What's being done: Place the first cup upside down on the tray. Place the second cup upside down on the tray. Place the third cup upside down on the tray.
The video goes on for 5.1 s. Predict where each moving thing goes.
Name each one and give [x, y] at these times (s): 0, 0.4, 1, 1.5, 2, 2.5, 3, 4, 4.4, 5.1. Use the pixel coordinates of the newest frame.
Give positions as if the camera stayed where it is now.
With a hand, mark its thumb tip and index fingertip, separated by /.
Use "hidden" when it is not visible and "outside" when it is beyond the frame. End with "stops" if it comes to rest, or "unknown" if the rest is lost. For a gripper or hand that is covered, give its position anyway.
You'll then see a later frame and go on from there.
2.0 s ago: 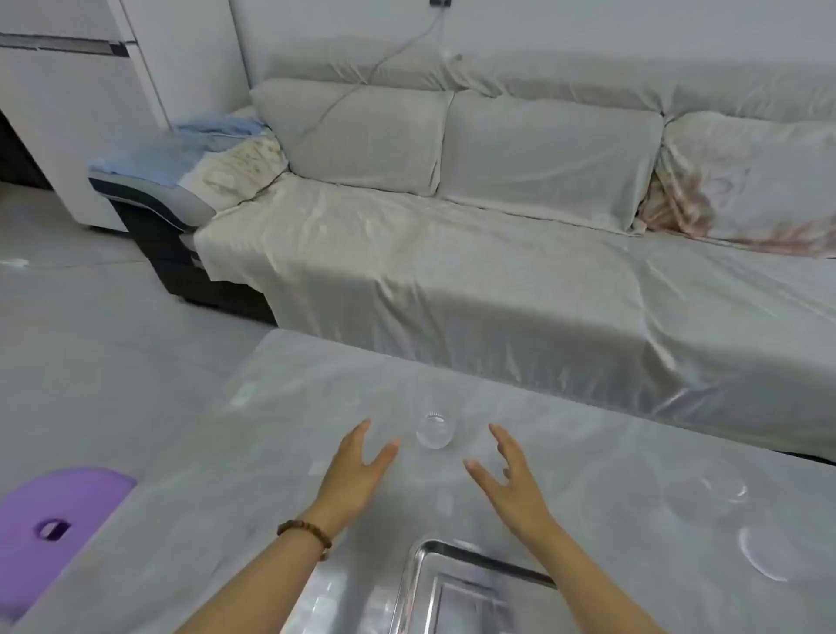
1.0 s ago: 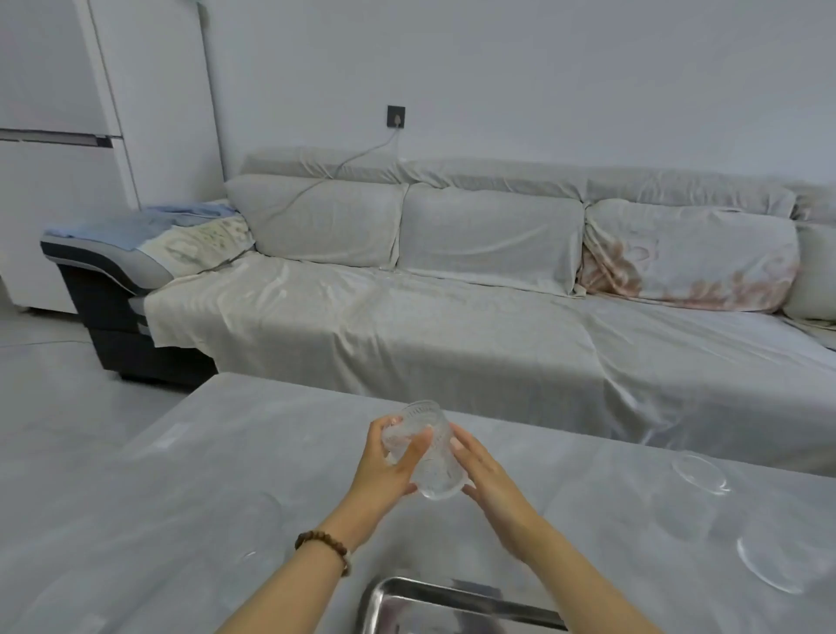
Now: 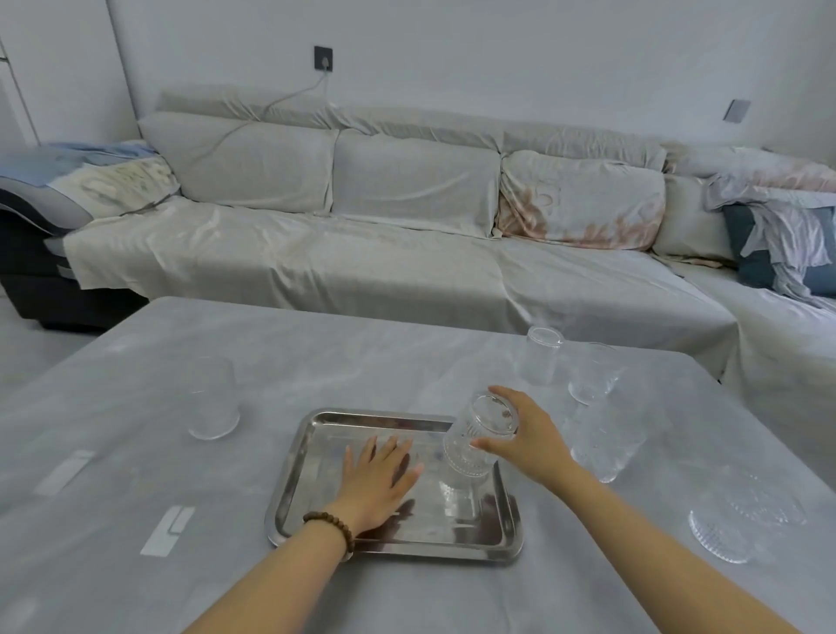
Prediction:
clear ribbed glass cup: [609, 441] [609, 441] [609, 441] [609, 441] [587, 417] [476, 341] [385, 387] [414, 430] stops
left hand: [417, 466]/[407, 433] [413, 473]/[405, 437] [430, 447]/[419, 415] [494, 416]/[461, 380] [493, 409]/[463, 381] [450, 326]/[449, 329] [400, 374]/[374, 345] [436, 428]/[417, 391] [462, 381]/[437, 351] [698, 499]/[652, 459]
right hand: [470, 441]/[488, 385] [457, 439]/[474, 386] [461, 434]/[480, 382] [577, 425]/[602, 390] [592, 396]/[618, 375] [505, 342]/[493, 335] [460, 397]/[467, 370] [459, 414]/[463, 389] [557, 402]/[565, 370] [736, 508]/[750, 459]

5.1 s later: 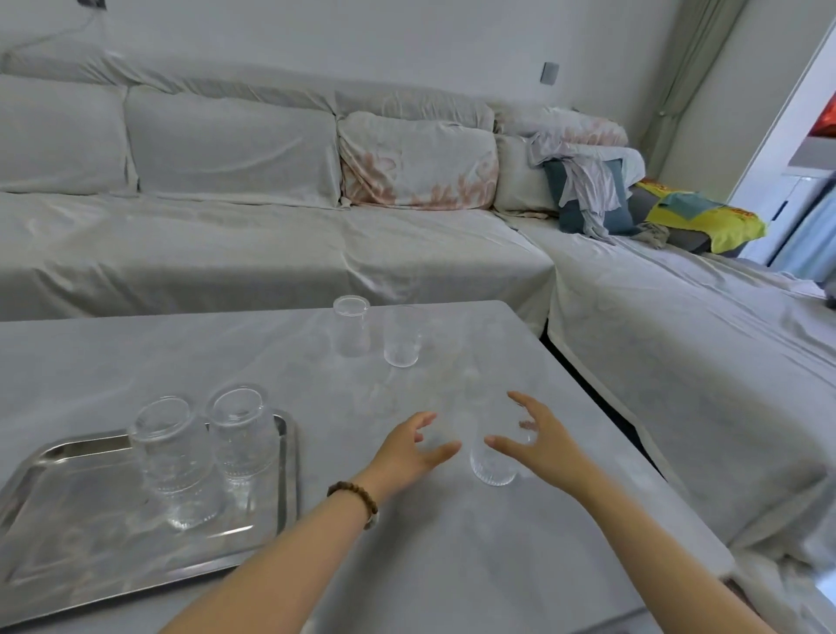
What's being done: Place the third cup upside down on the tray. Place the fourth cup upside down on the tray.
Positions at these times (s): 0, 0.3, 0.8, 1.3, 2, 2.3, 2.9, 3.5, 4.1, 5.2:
clear ribbed glass cup: [499, 446] [499, 446] [339, 376] [60, 344] [22, 446] [55, 445] [71, 456] stops
clear ribbed glass cup: outside outside outside outside outside outside outside outside outside [198, 429]
left hand: [460, 440]/[435, 410] [480, 457]/[459, 420] [341, 383]/[340, 367] [42, 329]/[79, 313] [62, 452]/[39, 393] [89, 450]/[66, 393] [92, 460]/[76, 399] outside outside [146, 406]/[171, 401]
right hand: [483, 441]/[505, 393] [481, 435]/[512, 389] [368, 356]/[378, 345] [118, 385]/[149, 357] [153, 458]/[156, 389] [138, 458]/[154, 387] [127, 458]/[153, 385] outside outside [150, 455]/[206, 372]

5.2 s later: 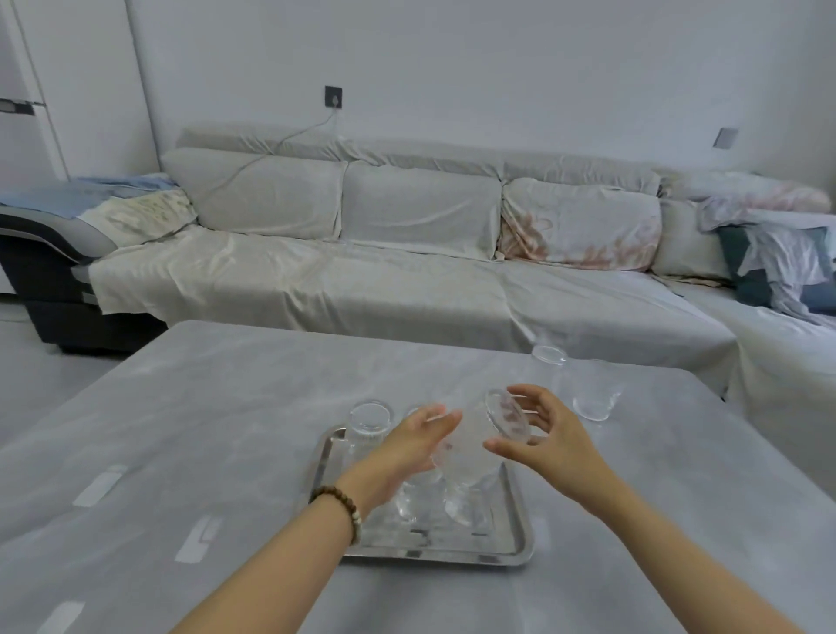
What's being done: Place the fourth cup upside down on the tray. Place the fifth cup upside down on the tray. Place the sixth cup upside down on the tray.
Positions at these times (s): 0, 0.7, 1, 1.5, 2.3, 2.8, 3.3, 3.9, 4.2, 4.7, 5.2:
clear ribbed glass cup: [481, 435] [488, 496] stops
clear ribbed glass cup: [598, 391] [598, 391] [598, 391] [598, 391] [594, 391] [589, 356] [451, 368] [400, 455] [417, 484] [426, 492] [425, 494]
left hand: [460, 409]/[452, 409] [480, 468]/[477, 454] [480, 467]/[476, 453] [535, 361]/[536, 355] [595, 358]/[585, 361] [576, 320]/[591, 334] [455, 331]/[466, 353] [423, 452]/[404, 405] [439, 492]/[417, 436] [448, 501]/[429, 443] [442, 415]/[431, 385]
right hand: [482, 447]/[503, 390] [478, 504]/[495, 445] [479, 502]/[495, 448] [608, 405]/[617, 386] [612, 376]/[611, 364] [609, 367]/[621, 328] [478, 358]/[473, 329] [462, 459]/[458, 432] [467, 474]/[464, 443] [464, 473]/[463, 446] [496, 429]/[492, 404]

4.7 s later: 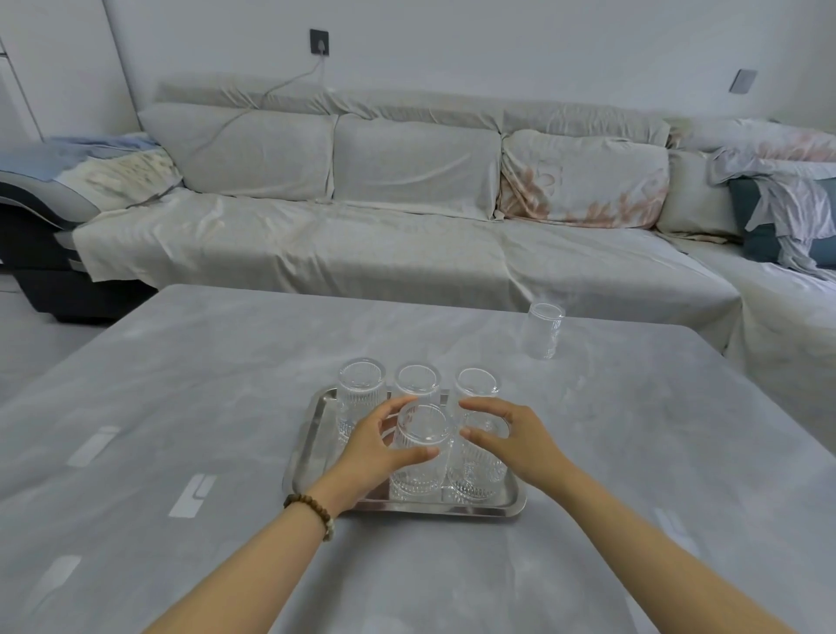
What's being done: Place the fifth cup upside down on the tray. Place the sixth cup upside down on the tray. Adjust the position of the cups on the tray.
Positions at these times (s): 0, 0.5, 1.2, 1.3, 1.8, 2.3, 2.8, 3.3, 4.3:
clear ribbed glass cup: [542, 331] [542, 331] [542, 331] [542, 329] [546, 306] [489, 273] [355, 377] [349, 435] [360, 444]
left hand: [441, 456]/[422, 400] [434, 371]/[423, 341] [532, 301]/[517, 299] [541, 306]/[526, 302] [555, 293]/[544, 278] [507, 256]/[501, 229] [366, 364]/[356, 327] [365, 429]/[348, 388] [375, 468]/[323, 382]
right hand: [458, 429]/[457, 403] [491, 384]/[487, 360] [558, 312]/[561, 312] [557, 314]/[553, 312] [563, 293]/[560, 279] [516, 259]/[511, 238] [378, 361]/[372, 333] [391, 419]/[384, 390] [464, 491]/[499, 389]

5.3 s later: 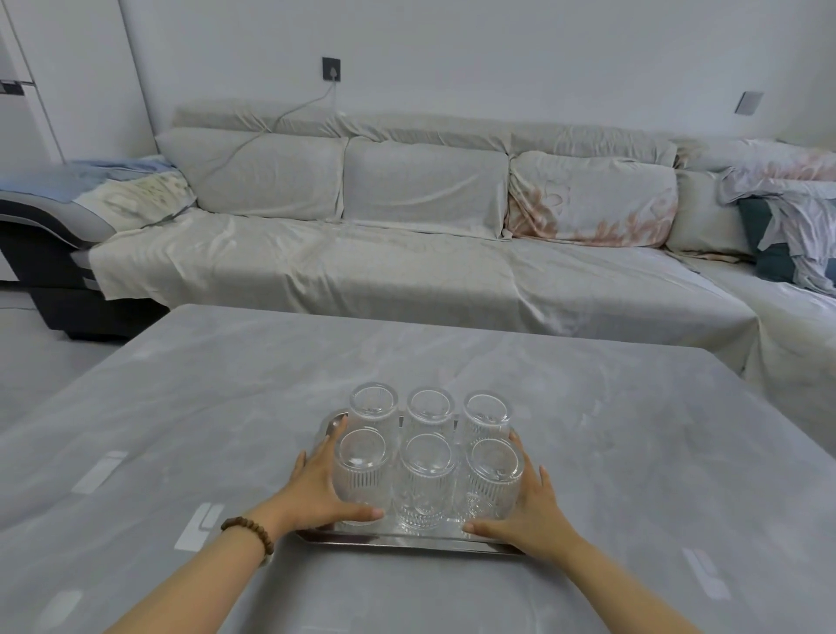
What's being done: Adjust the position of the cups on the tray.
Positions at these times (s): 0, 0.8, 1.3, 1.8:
left hand: [383, 512]/[345, 412] [418, 511]/[424, 399] [381, 506]/[425, 413] [402, 510]/[423, 412]
right hand: [461, 528]/[509, 425] [474, 518]/[468, 416] [485, 518]/[454, 428] [479, 515]/[457, 419]

